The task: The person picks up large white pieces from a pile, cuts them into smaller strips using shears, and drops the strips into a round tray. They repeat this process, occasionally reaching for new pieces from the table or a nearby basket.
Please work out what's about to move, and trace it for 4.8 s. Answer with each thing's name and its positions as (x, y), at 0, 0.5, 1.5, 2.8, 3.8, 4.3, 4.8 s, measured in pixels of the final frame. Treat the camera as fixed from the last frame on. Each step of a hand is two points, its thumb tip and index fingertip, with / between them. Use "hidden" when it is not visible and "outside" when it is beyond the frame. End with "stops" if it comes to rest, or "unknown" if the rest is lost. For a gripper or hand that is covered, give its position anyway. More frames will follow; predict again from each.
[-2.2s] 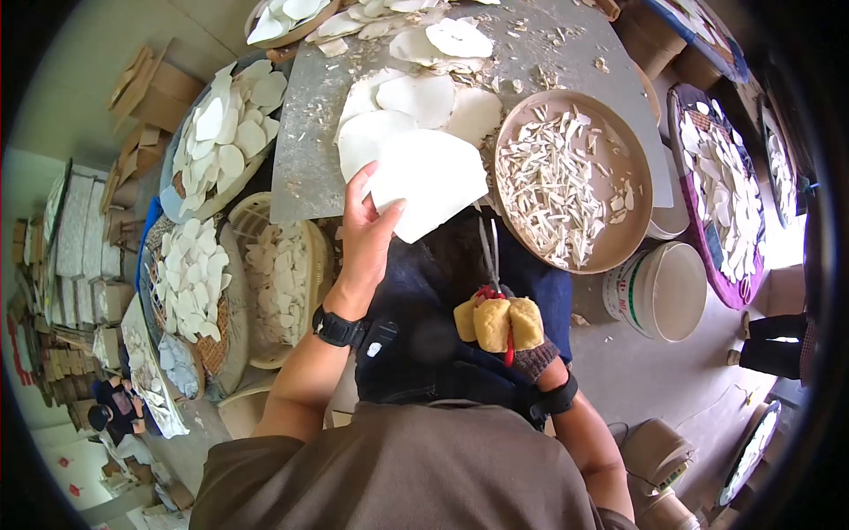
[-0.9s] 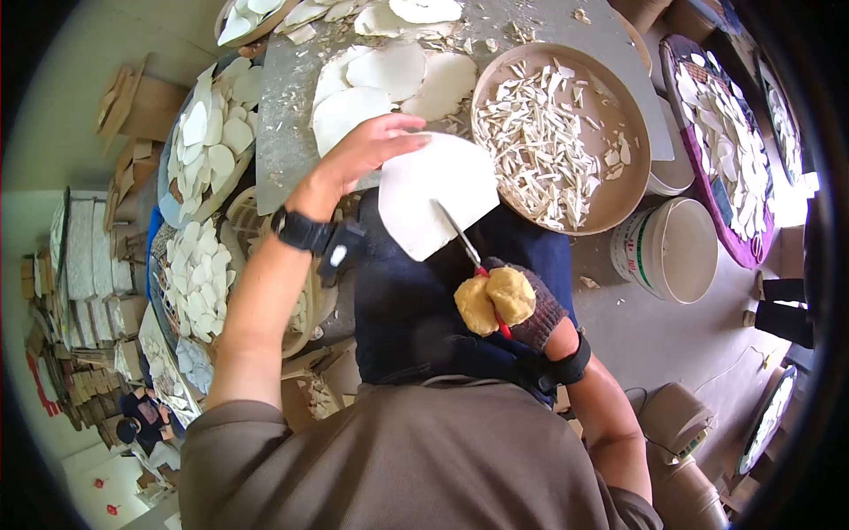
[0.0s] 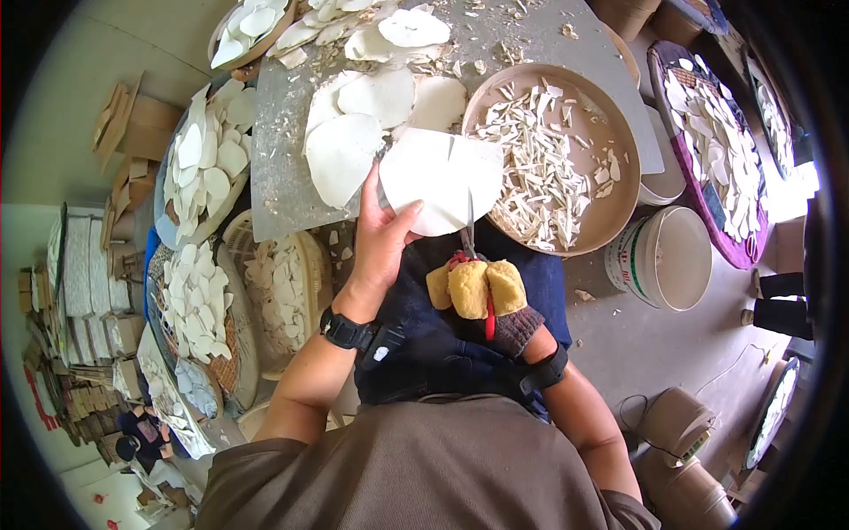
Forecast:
red shears with yellow padded handles: (472, 261) (483, 254) (490, 260) (514, 317) (480, 349) (460, 322) (461, 314)
large white slice: (435, 180) (456, 190) (427, 211) hidden hidden hidden hidden
small white slice piece: hidden hidden (520, 200) (503, 160) hidden hidden hidden
left hand: (418, 205)/(385, 164) (434, 209)/(408, 170) (398, 194)/(394, 166) (484, 160)/(489, 151) (601, 134)/(619, 96) (345, 196)/(333, 179) (321, 171)/(321, 155)
right hand: (478, 281)/(459, 274) (461, 299)/(455, 283) (497, 278)/(484, 271) (515, 332)/(499, 321) (469, 364)/(460, 339) (462, 322)/(450, 322) (462, 330)/(454, 319)

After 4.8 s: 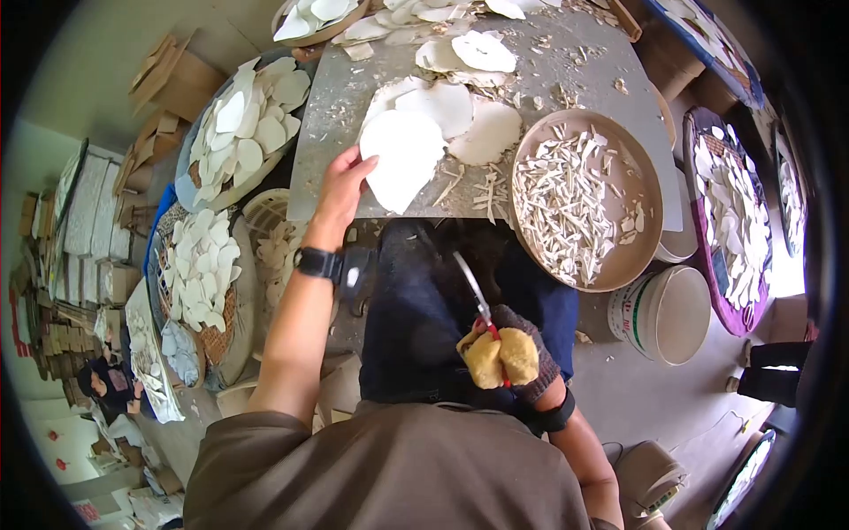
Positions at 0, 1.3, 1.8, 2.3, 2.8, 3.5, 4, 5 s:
red shears with yellow padded handles: (490, 326) (538, 281) (509, 282) (498, 292) (499, 292) (500, 291) (517, 272) (522, 273)
large white teardrop slice: (401, 156) (494, 210) (458, 203) (446, 184) (450, 236) (461, 222) (473, 236) (468, 202)
left hand: (380, 165)/(382, 150) (467, 225)/(444, 184) (443, 223)/(418, 175) (424, 214)/(422, 181) (422, 228)/(430, 230) (422, 219)/(428, 205) (446, 247)/(441, 212) (437, 212)/(413, 174)
right hand: (488, 341)/(482, 330) (532, 301)/(526, 288) (493, 316)/(490, 301) (494, 305)/(487, 303) (517, 292)/(506, 289) (492, 315)/(485, 302) (493, 301)/(490, 281) (503, 308)/(505, 289)

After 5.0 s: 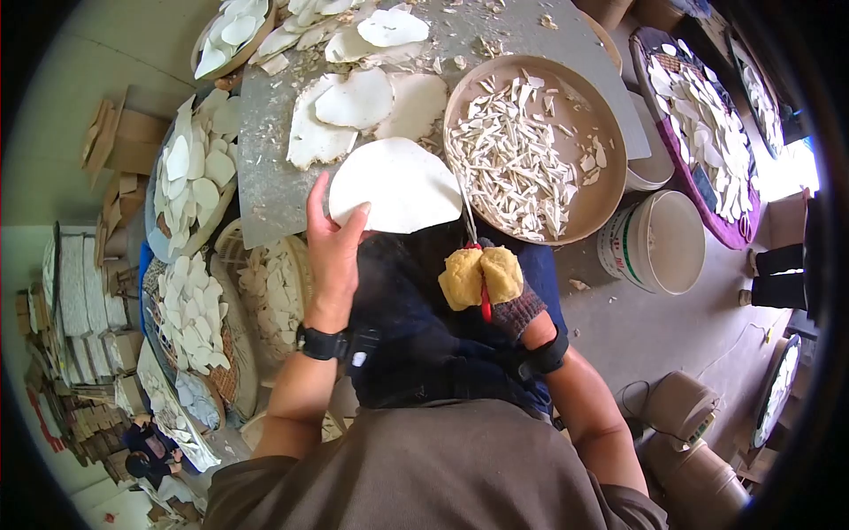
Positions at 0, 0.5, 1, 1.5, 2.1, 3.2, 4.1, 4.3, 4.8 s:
red shears with yellow padded handles: (475, 245) (493, 237) (510, 237) (509, 228) (501, 237) (488, 242) (469, 237) (466, 242) (463, 244)
large white teardrop slice: (395, 187) (422, 175) (446, 173) (448, 187) (433, 195) (421, 198) (402, 207) (394, 209) (389, 217)
left hand: (365, 207)/(335, 175) (408, 190)/(366, 154) (433, 183)/(398, 136) (433, 196)/(405, 140) (413, 198)/(381, 155) (404, 200)/(381, 158) (375, 231)/(356, 191) (368, 232)/(354, 192) (363, 233)/(361, 191)
right hand: (463, 286)/(461, 266) (480, 276)/(481, 266) (503, 263)/(488, 256) (499, 266)/(500, 256) (490, 267)/(486, 257) (482, 271)/(472, 266) (457, 275)/(458, 260) stops

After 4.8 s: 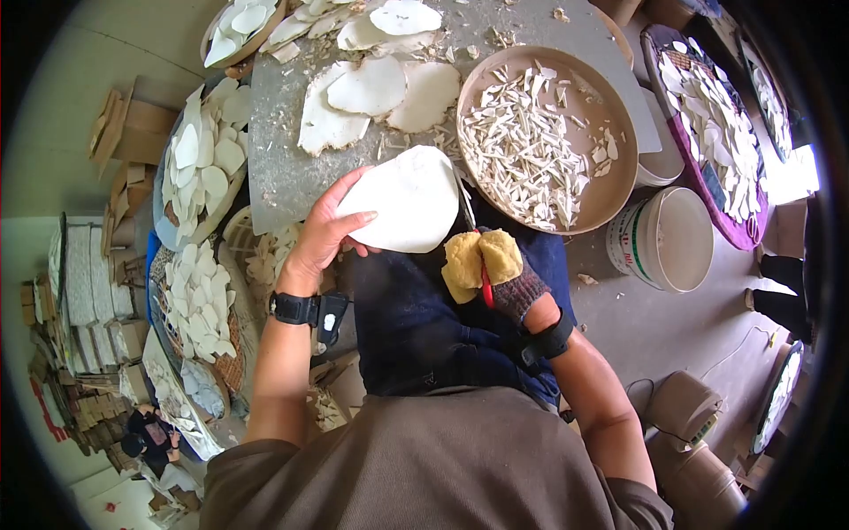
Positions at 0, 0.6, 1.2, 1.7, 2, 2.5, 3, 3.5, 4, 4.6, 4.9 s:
red shears with yellow padded handles: (475, 231) (481, 236) (506, 243) (498, 249) (502, 252) (503, 256) (496, 233) (506, 240) (495, 238) (477, 342) (461, 345)
large white teardrop slice: (402, 201) (404, 208) (418, 157) (464, 162) (469, 164) (450, 104) (484, 156) (474, 152) (446, 156) (690, 123) hidden
left hand: (375, 217)/(374, 175) (373, 212)/(381, 170) (378, 154)/(380, 131) (429, 159)/(428, 129) (443, 165)/(440, 128) (413, 124)/(413, 92) (447, 181)/(470, 181) (449, 175)/(472, 177) (432, 148)/(424, 120) (639, 113)/(647, 91) (573, 102)/(581, 93)
right hand: (467, 267)/(466, 252) (472, 270)/(472, 260) (506, 277)/(493, 262) (513, 265)/(500, 257) (500, 279)/(491, 270) (504, 284)/(494, 279) (478, 274)/(478, 252) (494, 274)/(488, 257) (482, 277)/(478, 257) (485, 354)/(477, 339) (477, 354)/(469, 334)

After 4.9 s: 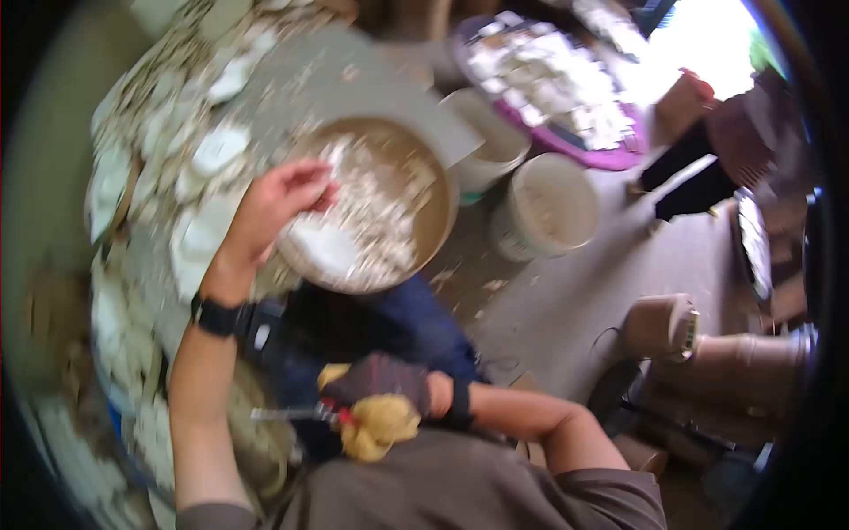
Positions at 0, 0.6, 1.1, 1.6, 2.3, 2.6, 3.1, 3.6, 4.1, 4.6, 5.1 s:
red shears with yellow padded handles: (332, 415) (331, 414) (335, 398) (342, 317) (342, 402) stops
small white slice piece: (322, 246) (337, 247) (274, 223) (270, 288) (407, 88) hidden hidden hidden hidden hidden hidden
left hand: (318, 186)/(329, 169) (331, 264)/(319, 220) (257, 239)/(266, 234) (262, 283)/(248, 257) (303, 133)/(330, 110) (349, 237)/(342, 238) (300, 307)/(297, 302) (316, 247)/(318, 245) (325, 263)/(328, 263) (327, 287)/(325, 279) (375, 268)/(390, 251)
right hand: (347, 417)/(335, 404) (342, 418)/(325, 405) (341, 402)/(330, 391) (350, 341)/(339, 335) (344, 411)/(332, 399) (352, 412)/(341, 398) (348, 409)/(335, 398) stops

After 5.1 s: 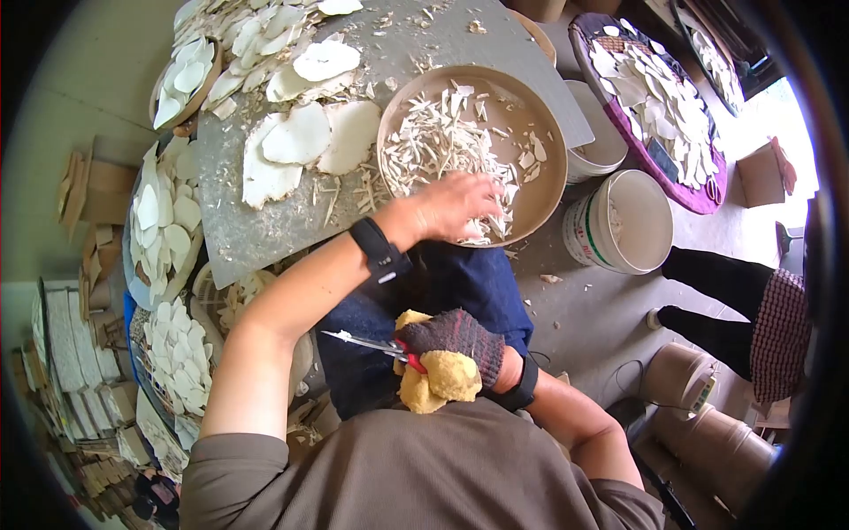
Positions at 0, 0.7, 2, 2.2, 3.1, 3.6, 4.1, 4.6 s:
red shears with yellow padded handles: (406, 356) (409, 351) (411, 347) (408, 344) (407, 328) (390, 323) (392, 337) (389, 347)
white oval slice: (296, 135) (296, 135) (296, 135) (296, 135) (296, 135) (262, 152) (264, 149) (265, 143)
cream slice with brown rim: (349, 136) (349, 136) (349, 136) (349, 136) (270, 175) (254, 195) stops
left hand: (476, 226)/(497, 214) (381, 155)/(363, 140) (418, 175)/(410, 175) (367, 168)/(360, 146) (276, 220)/(282, 203) (268, 173)/(251, 182) (257, 174)/(245, 182) (258, 157)/(253, 160)
right hand: (414, 362)/(401, 344) (417, 358)/(409, 342) (417, 360)/(408, 342) (414, 358)/(406, 343) (408, 348)/(401, 331) (388, 337)/(373, 311) (397, 338)/(393, 334) (403, 357)/(389, 338)

